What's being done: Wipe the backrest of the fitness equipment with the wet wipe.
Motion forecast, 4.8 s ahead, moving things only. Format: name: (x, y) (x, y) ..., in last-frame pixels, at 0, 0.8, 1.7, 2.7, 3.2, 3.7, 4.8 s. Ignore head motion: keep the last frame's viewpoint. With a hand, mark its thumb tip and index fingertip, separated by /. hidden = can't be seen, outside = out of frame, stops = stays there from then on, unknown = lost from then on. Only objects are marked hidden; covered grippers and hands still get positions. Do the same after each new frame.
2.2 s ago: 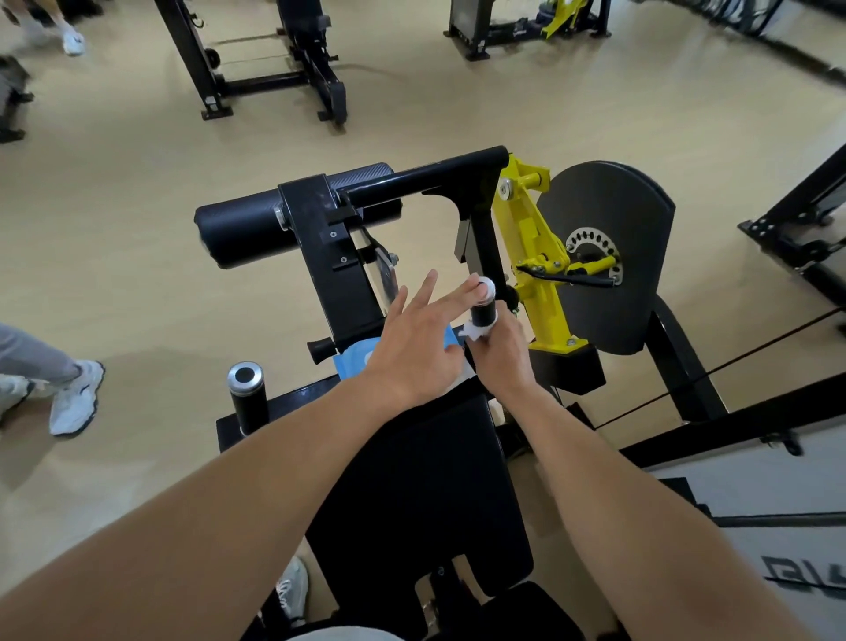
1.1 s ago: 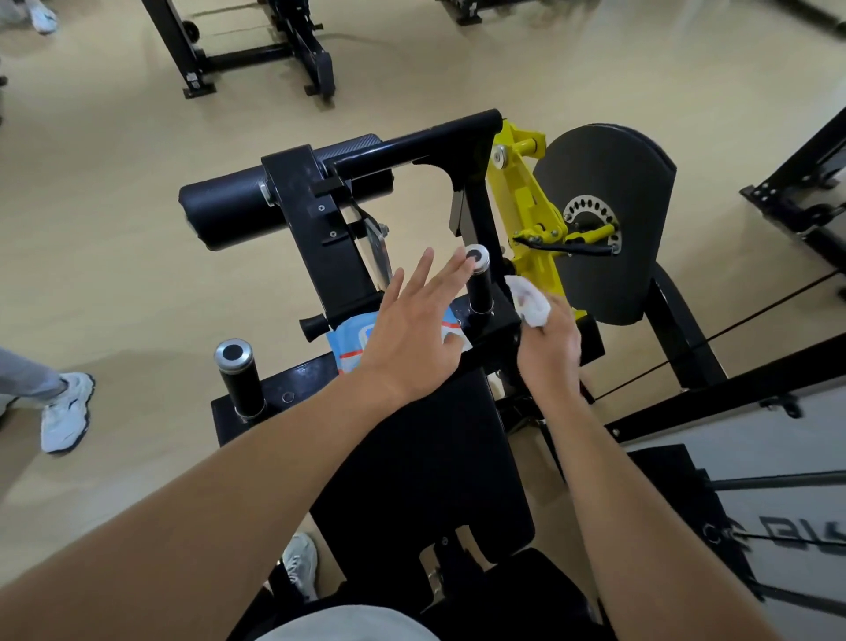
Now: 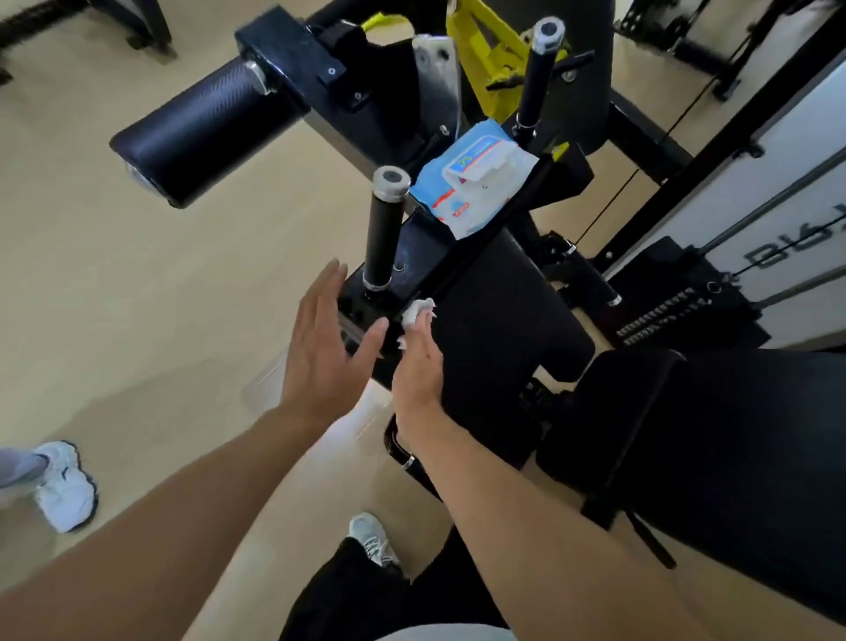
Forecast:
white wet wipe: (418, 315) (437, 295) (424, 306) (444, 285) (427, 309) hidden (511, 206)
left hand: (377, 321)/(339, 269) (400, 265)/(381, 248) (393, 268)/(379, 257) (390, 268)/(376, 258) (395, 270)/(377, 255) (499, 250)/(512, 219) (470, 231)/(481, 168)
right hand: (410, 314)/(408, 310) (429, 296)/(437, 286) (423, 308)/(447, 299) (446, 290)/(447, 282) (427, 316)/(427, 305) (462, 261)/(446, 264) (512, 206)/(527, 193)

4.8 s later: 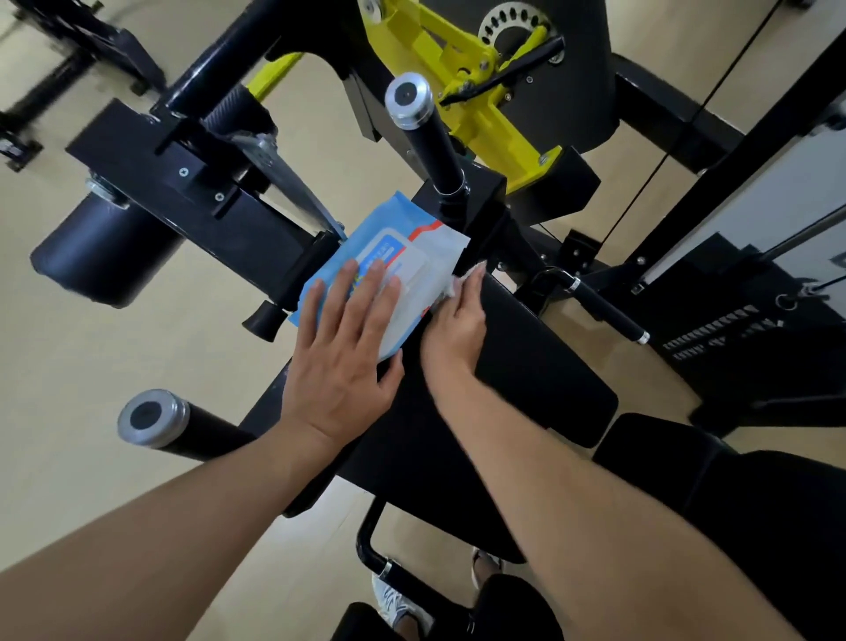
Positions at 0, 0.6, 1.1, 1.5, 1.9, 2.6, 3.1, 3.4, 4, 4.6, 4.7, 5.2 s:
white wet wipe: (459, 282) (495, 226) (440, 315) (318, 441) (163, 601) (49, 391) (84, 323) (111, 330) (108, 358) (242, 377) (276, 392) (283, 375)
left hand: (390, 344)/(382, 271) (391, 343)/(383, 273) (392, 341)/(381, 269) (296, 592)/(275, 538) (139, 574)/(167, 562) (18, 373)/(26, 382) (56, 319)/(110, 300) (107, 303)/(102, 327) (106, 347)/(106, 360) (160, 355)/(183, 349) (167, 360)/(192, 353) (175, 351)/(190, 319)
right hand: (457, 285)/(481, 258) (498, 232)/(517, 217) (426, 326)/(451, 304) unknown

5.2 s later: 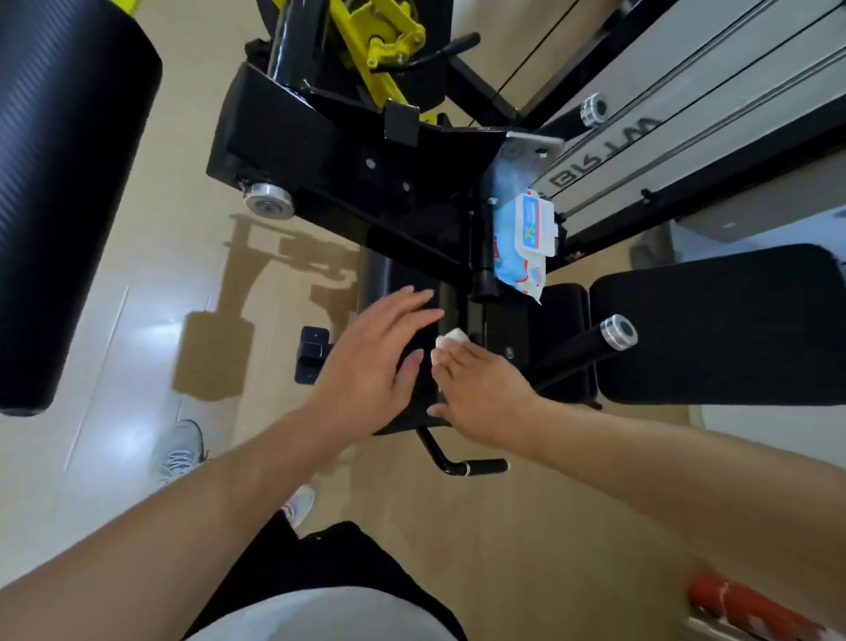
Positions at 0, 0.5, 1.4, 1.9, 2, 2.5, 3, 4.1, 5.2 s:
white wet wipe: (452, 340) (447, 386) (449, 383) (446, 391) (444, 333) (448, 302) (449, 297) (444, 338) outside
left hand: (417, 350)/(437, 311) (411, 262)/(434, 203) (410, 274)/(437, 206) (405, 279)/(434, 209) (404, 278)/(435, 208) (403, 282)/(435, 209) (403, 283)/(434, 211) (400, 283)/(432, 215) outside
right hand: (430, 401)/(436, 347) (437, 459)/(435, 388) (438, 459)/(436, 390) (440, 469)/(437, 397) (428, 399)/(436, 334) (427, 363)/(439, 306) (425, 353)/(437, 295) (434, 389)/(442, 352) outside

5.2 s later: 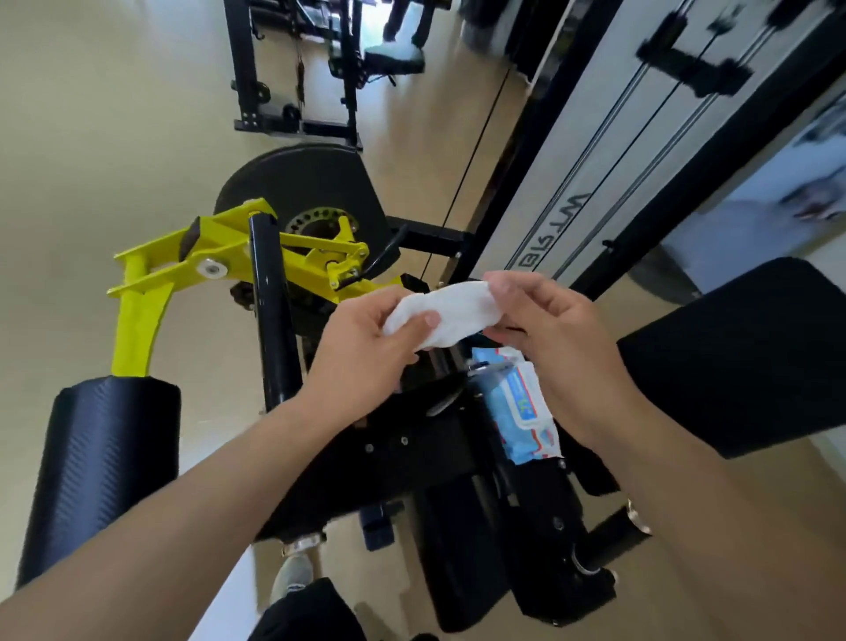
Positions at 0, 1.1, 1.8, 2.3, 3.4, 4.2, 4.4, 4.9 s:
white wet wipe: (447, 313) (420, 329) (440, 381) (445, 402) (429, 361) (441, 401) (429, 353) (435, 368)
left hand: (429, 313)/(435, 317) (389, 344)/(391, 309) (372, 345)/(372, 318) (371, 352)/(374, 330) (365, 349)/(371, 338) stops
right hand: (494, 282)/(475, 288) (416, 321)/(412, 328) (435, 365)/(439, 372) (459, 396)/(453, 398) (436, 355)/(434, 350) (451, 389)/(455, 385) (438, 342)/(431, 334) (440, 361)/(434, 352)

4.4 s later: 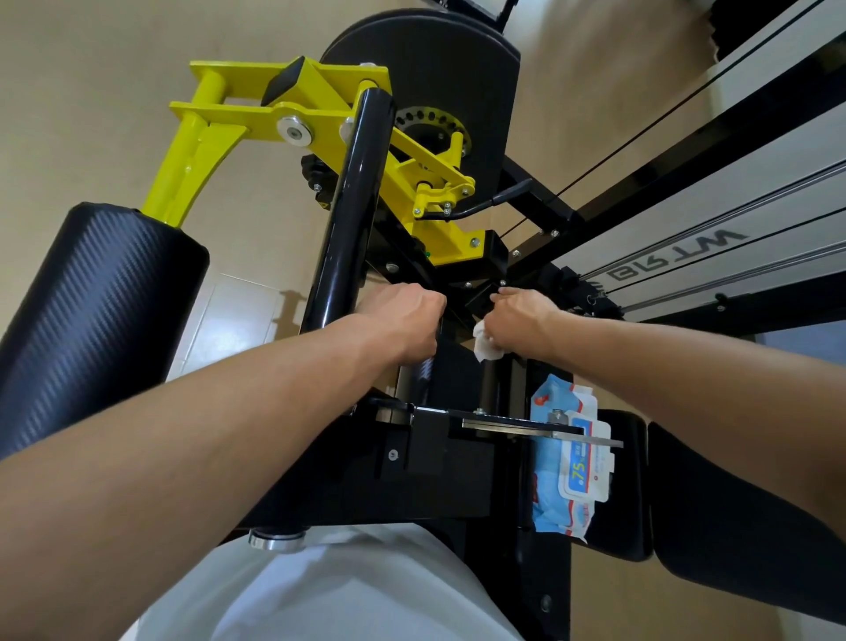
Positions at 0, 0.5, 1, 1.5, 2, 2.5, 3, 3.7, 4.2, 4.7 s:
white wet wipe: (485, 344) (484, 362) (483, 379) (489, 366) (493, 337) (501, 300) (410, 511) outside (389, 563) (399, 538)
left hand: (422, 323)/(434, 309) (421, 322)/(433, 310) (423, 323)/(432, 314) (423, 322)/(432, 313) (421, 324)/(433, 315) (499, 302)/(493, 306) (413, 552)/(395, 527) outside (314, 629)/(360, 585) (320, 601)/(366, 562)
right hand: (501, 338)/(497, 323) (494, 359)/(490, 343) (480, 381)/(467, 363) (491, 365)/(486, 355) (502, 322)/(495, 313) (520, 261)/(504, 293) (468, 482)/(409, 468) outside (373, 579)/(374, 558) (393, 543)/(424, 523)

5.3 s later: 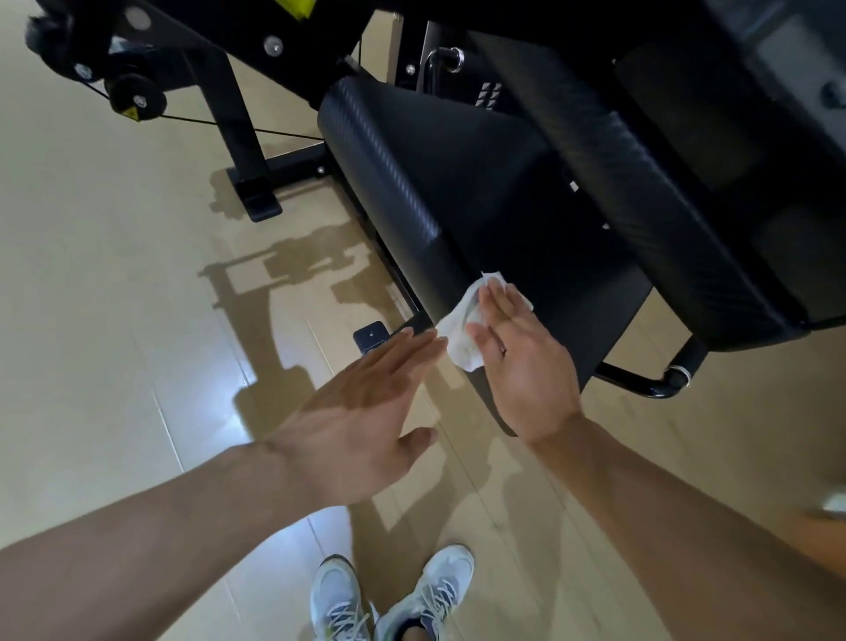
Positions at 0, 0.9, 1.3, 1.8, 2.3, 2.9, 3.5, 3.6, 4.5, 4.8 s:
white wet wipe: (476, 321) (483, 326) (494, 353) (504, 350) (445, 274) (393, 216) (424, 237) (421, 259) (366, 210) (344, 168)
left hand: (445, 419)/(451, 321) (432, 415)/(443, 329) (437, 414)/(450, 344) (426, 400)/(435, 323) (419, 387)/(424, 307) (372, 315)/(366, 233) (361, 336)/(351, 253) (365, 344)/(355, 258) (357, 348)/(352, 275) (338, 326)/(327, 241)
right hand: (475, 323)/(483, 282) (489, 339)/(499, 292) (490, 365)/(505, 322) (495, 366)/(510, 308) (449, 298)/(457, 234) (399, 236)/(383, 182) (414, 259)/(424, 197) (399, 284)/(412, 232) (371, 217)/(352, 168) (356, 181)/(337, 127)

